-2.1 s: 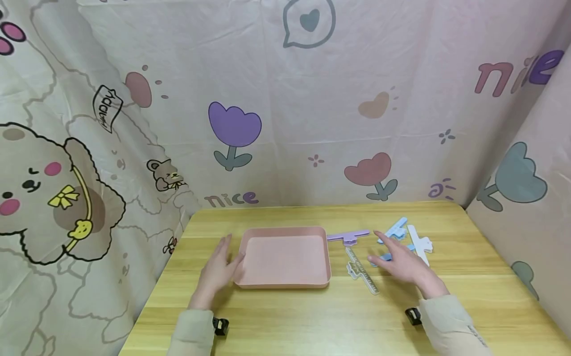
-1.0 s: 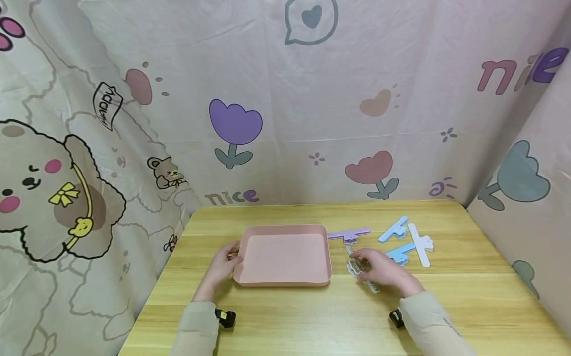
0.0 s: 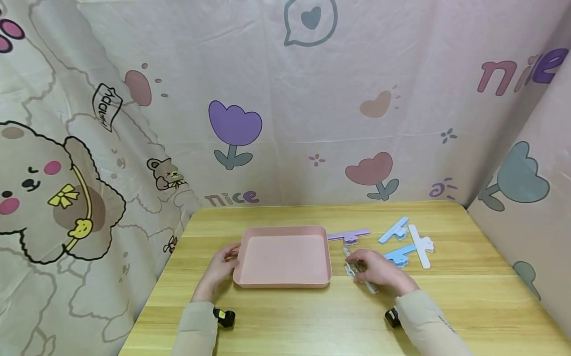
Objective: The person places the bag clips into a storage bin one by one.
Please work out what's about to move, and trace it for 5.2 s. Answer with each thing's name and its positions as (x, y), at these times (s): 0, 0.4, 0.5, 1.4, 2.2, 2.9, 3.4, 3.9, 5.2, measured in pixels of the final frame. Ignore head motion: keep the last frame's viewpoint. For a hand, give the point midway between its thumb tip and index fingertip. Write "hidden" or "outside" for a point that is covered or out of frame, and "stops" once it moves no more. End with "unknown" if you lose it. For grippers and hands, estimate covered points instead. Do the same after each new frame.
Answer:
clear glittery bag clip: (356, 271) (356, 271) (356, 272) (350, 262) (301, 257) (268, 260) (261, 259) stops
right hand: (346, 272) (345, 273) (345, 272) (343, 259) (293, 252) (259, 257) (251, 255) (250, 254) (341, 233)

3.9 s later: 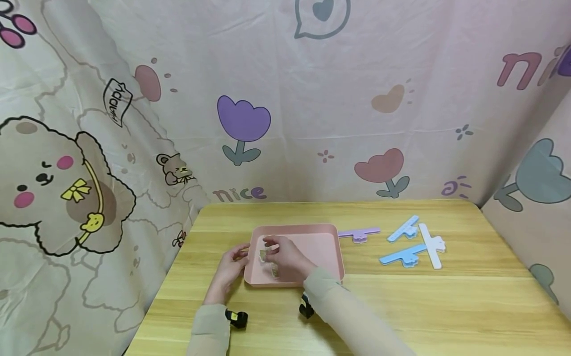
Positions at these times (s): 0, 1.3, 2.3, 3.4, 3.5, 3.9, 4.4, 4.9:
purple bag clip: (360, 233) (360, 233) (358, 233) (361, 227) (361, 225) (359, 222) (341, 218) (311, 232)
right hand: (257, 251) (350, 231) (358, 235) (361, 229) (362, 228) (362, 222) (345, 216) (312, 227)

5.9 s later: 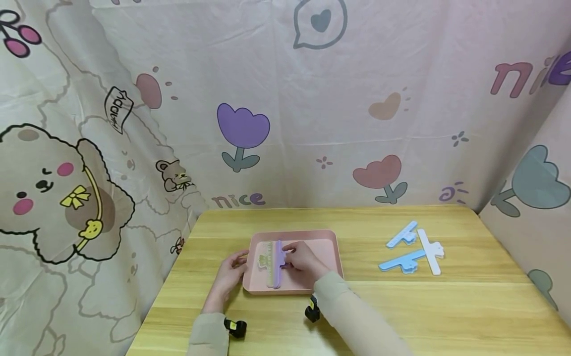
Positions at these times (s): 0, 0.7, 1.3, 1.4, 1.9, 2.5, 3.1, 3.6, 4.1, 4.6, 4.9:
right hand: (278, 258) (276, 258) (302, 244) (308, 243) (339, 244) (384, 240) (416, 247) (412, 258) (411, 264) (406, 265) (406, 267)

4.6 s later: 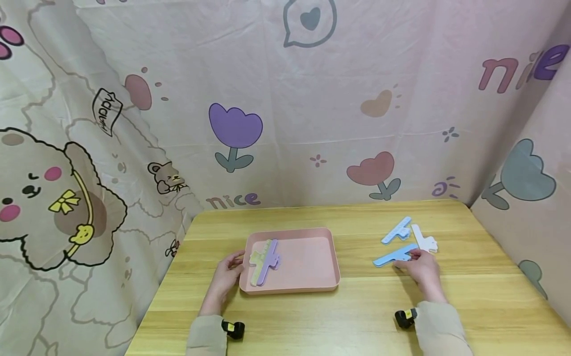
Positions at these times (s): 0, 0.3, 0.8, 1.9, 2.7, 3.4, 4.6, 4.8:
blue bag clip: (396, 256) (396, 256) (392, 254) (350, 239) (307, 244) (291, 256) (285, 265) (285, 265)
right hand: (400, 261) (401, 262) (397, 258) (353, 239) (308, 244) (290, 256) (282, 263) (284, 266)

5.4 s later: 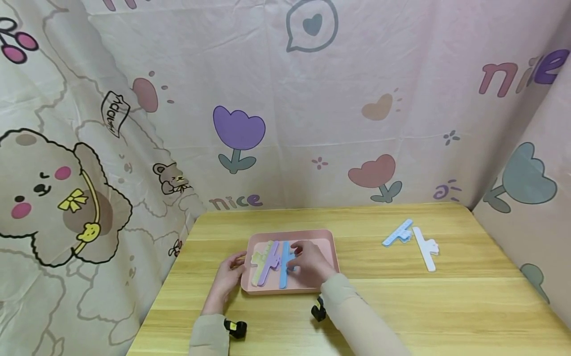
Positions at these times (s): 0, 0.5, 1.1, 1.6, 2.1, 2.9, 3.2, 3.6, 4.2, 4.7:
right hand: (283, 259) (295, 248) (327, 245) (365, 245) (400, 243) (439, 243) (435, 247) (429, 251) stops

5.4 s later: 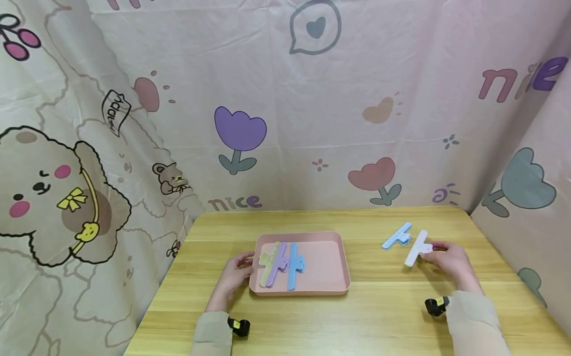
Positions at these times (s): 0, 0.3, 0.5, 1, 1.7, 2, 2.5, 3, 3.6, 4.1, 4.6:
white bag clip: (418, 248) (407, 240) (398, 237) (371, 236) (336, 233) (326, 236) (315, 252) (312, 258) (309, 263) stops
right hand: (424, 252) (412, 245) (403, 241) (374, 238) (338, 233) (327, 236) (316, 252) (310, 258) (313, 247) (338, 241) (366, 238)

